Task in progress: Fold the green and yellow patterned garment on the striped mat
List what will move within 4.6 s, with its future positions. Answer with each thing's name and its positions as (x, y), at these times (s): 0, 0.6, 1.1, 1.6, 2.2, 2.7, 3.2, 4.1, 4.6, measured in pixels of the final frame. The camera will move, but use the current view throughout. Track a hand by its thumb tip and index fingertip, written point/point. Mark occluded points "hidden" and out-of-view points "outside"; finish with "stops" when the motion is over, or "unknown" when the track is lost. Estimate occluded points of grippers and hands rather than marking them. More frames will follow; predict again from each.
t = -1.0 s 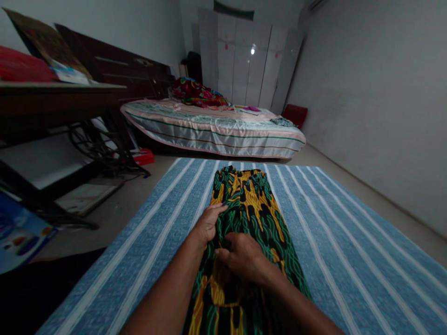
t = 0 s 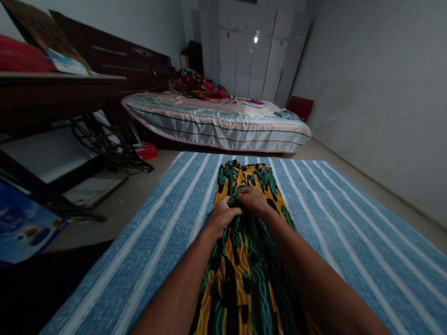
green and yellow patterned garment: (248, 240) (248, 239) (248, 235) (245, 230) (245, 230) (246, 229) (254, 230) (260, 236) (260, 236)
right hand: (240, 199)/(237, 202) (242, 196)/(236, 194) (241, 204)/(240, 204) (239, 202)/(241, 199) (239, 203)/(238, 202) (250, 195)/(251, 196) (290, 189)/(291, 189) (299, 192)/(300, 191) (301, 195)/(304, 194)

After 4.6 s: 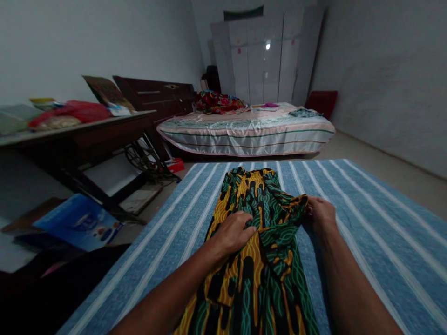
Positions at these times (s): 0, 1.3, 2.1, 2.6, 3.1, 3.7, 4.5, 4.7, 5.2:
left hand: (254, 229)/(254, 226) (241, 208)/(237, 209) (233, 205)/(231, 206) (229, 208)/(229, 206) (238, 226)/(235, 225) (233, 225)/(235, 230) (241, 208)/(241, 214) (245, 202)/(255, 198) (251, 200)/(253, 200)
right hand: (305, 200)/(309, 199) (262, 224)/(255, 208) (262, 214)/(259, 215) (265, 217)/(264, 217) (261, 213)/(262, 217) (261, 216)/(259, 213) (258, 215)/(258, 216) (260, 214)/(260, 216) (260, 215)/(261, 220)

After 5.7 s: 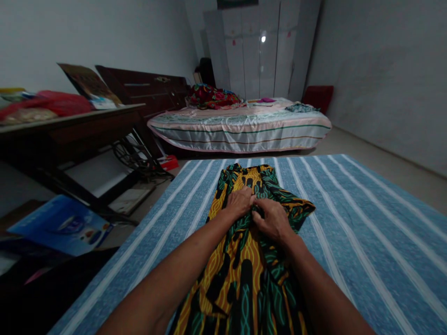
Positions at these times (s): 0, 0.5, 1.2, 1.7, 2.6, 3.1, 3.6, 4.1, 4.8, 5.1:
green and yellow patterned garment: (249, 242) (248, 244) (248, 253) (249, 254) (250, 256) (250, 251) (250, 255) (252, 258) stops
left hand: (255, 196)/(251, 197) (242, 201)/(246, 201) (235, 287)/(232, 287) (246, 296)/(244, 296) (227, 264)/(230, 255) (257, 245)/(260, 229) (257, 243)/(259, 227) (259, 243)/(259, 226) (262, 247)/(260, 225) (261, 246)/(259, 225)
right hand: (257, 213)/(253, 205) (264, 215)/(261, 216) (265, 216)/(261, 217) (264, 213)/(260, 211) (263, 216)/(260, 214) (266, 212)/(261, 208) (281, 224)/(279, 230) (292, 227)/(288, 227) (271, 226)/(272, 232) (271, 226)/(271, 229)

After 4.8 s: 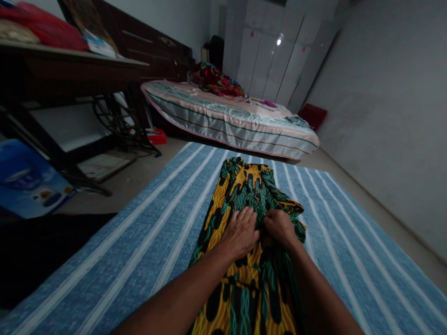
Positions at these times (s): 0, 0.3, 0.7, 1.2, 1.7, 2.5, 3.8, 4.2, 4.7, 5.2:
green and yellow patterned garment: (248, 242) (247, 242) (247, 247) (248, 246) (248, 251) (248, 236) (246, 228) (247, 229) (245, 222) (245, 222)
left hand: (258, 232)/(257, 215) (258, 232)/(257, 215) (262, 236)/(260, 218) (263, 237)/(260, 218) (262, 253)/(264, 230) (254, 268)/(260, 248) (268, 237)/(269, 236) (268, 238)/(270, 237) (267, 239)/(268, 237) (265, 238)/(266, 234)
right hand: (267, 217)/(265, 223) (266, 217)/(264, 221) (274, 214)/(273, 219) (275, 235)/(274, 240) (273, 237)/(273, 241) (271, 230)/(270, 237) (300, 233)/(298, 233) (333, 237)/(327, 233) (284, 198)/(285, 200) (276, 189)/(281, 194)

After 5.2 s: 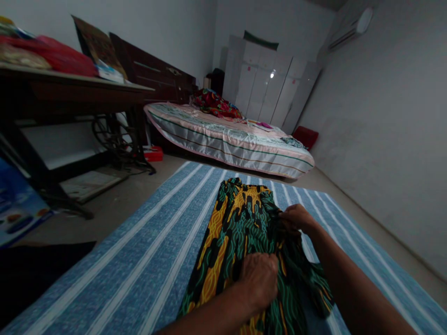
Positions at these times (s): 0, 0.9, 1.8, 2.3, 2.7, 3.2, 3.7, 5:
left hand: (271, 277)/(272, 272) (272, 280)/(272, 263) (260, 254)/(262, 254) (261, 246)/(259, 235) (264, 244)/(258, 231) (252, 243)/(253, 228) (247, 244)/(251, 226) (260, 246)/(253, 225)

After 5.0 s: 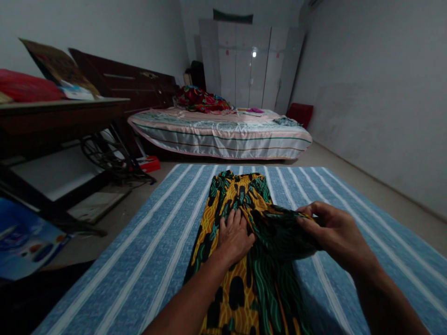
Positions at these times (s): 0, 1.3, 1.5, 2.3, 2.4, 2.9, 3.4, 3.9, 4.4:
green and yellow patterned garment: (244, 248) (247, 245) (246, 242) (242, 235) (241, 234) (241, 235) (243, 235) (243, 240) (243, 241)
left hand: (253, 234)/(246, 215) (232, 208)/(235, 209) (226, 212)/(228, 212) (242, 199)/(240, 201) (244, 201)/(241, 201) (243, 210)/(242, 209) (243, 209)/(243, 208) (242, 211)/(244, 206) (225, 222)/(234, 215)
right hand: (296, 219)/(304, 223) (304, 209)/(312, 218) (302, 210)/(310, 218) (251, 257)/(253, 256) (253, 257)/(253, 253) (257, 261)/(252, 265) (284, 226)/(285, 233) (306, 241)/(300, 239) (313, 237)/(300, 239)

